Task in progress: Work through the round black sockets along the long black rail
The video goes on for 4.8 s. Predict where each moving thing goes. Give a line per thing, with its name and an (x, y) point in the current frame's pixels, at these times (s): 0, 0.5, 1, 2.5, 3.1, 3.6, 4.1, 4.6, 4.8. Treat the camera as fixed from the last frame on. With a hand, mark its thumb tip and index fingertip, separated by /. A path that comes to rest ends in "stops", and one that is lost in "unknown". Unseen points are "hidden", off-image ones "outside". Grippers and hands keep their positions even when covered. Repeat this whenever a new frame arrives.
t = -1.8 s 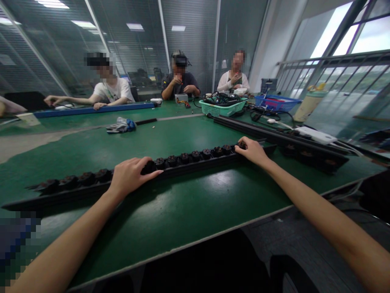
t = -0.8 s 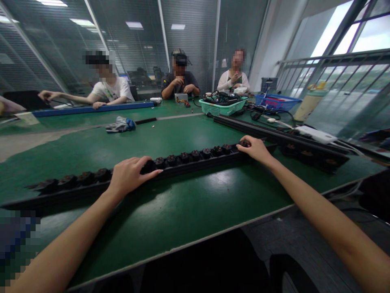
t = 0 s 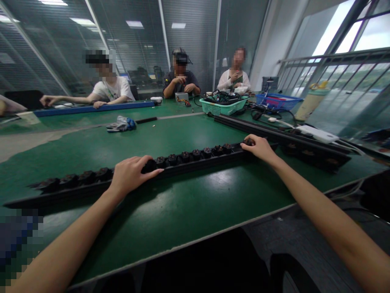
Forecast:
round black socket: (249, 142) (250, 142) (250, 142) (261, 140) stops
right hand: (241, 145)/(244, 144) (241, 145)/(245, 144) (242, 144)/(246, 144) (253, 142)/(256, 141) (255, 141)/(259, 140) stops

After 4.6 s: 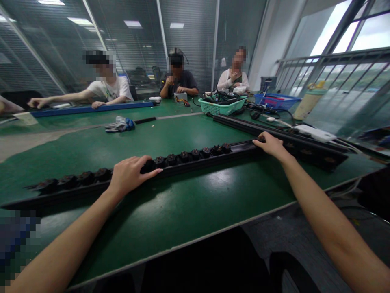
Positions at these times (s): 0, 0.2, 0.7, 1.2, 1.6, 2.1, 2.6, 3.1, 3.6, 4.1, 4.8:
round black socket: (261, 139) (262, 139) (264, 138) (266, 138) (267, 138) (269, 137) (270, 137) (272, 136) (275, 136) (276, 136) (282, 137)
right hand: (253, 141)/(258, 141) (254, 141)/(259, 141) (256, 141)/(259, 140) (258, 140)/(260, 139) (258, 140)/(262, 138) (262, 139)/(265, 138) (262, 139)/(265, 137) (265, 137)/(267, 136) (268, 137)/(271, 135) (271, 136)/(273, 134) (274, 138)/(282, 137)

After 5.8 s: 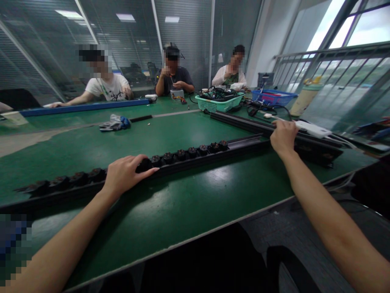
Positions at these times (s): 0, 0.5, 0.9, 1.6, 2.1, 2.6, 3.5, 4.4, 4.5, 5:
round black socket: (223, 145) (223, 145) (223, 145) (224, 145) (225, 145) (225, 145) (232, 145) stops
right hand: (274, 129)/(269, 126) (226, 148)/(217, 140) (222, 147)/(216, 144) (221, 147)/(216, 145) (222, 147)/(217, 145) (222, 146)/(217, 145) (226, 145)/(221, 145) (229, 145)/(224, 144) stops

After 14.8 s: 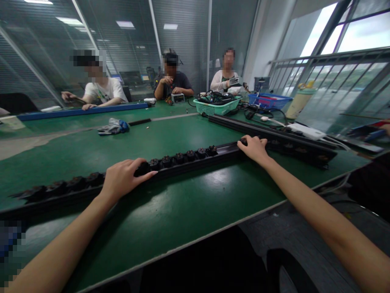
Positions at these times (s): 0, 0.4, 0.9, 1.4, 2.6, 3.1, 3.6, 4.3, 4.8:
round black socket: (244, 142) (245, 142) (246, 142) (247, 142) (250, 140) stops
right hand: (238, 142)/(241, 142) (240, 141)/(243, 141) (240, 141)/(244, 140) (240, 141)/(243, 142) (241, 142)/(248, 137) (242, 142)/(246, 140) stops

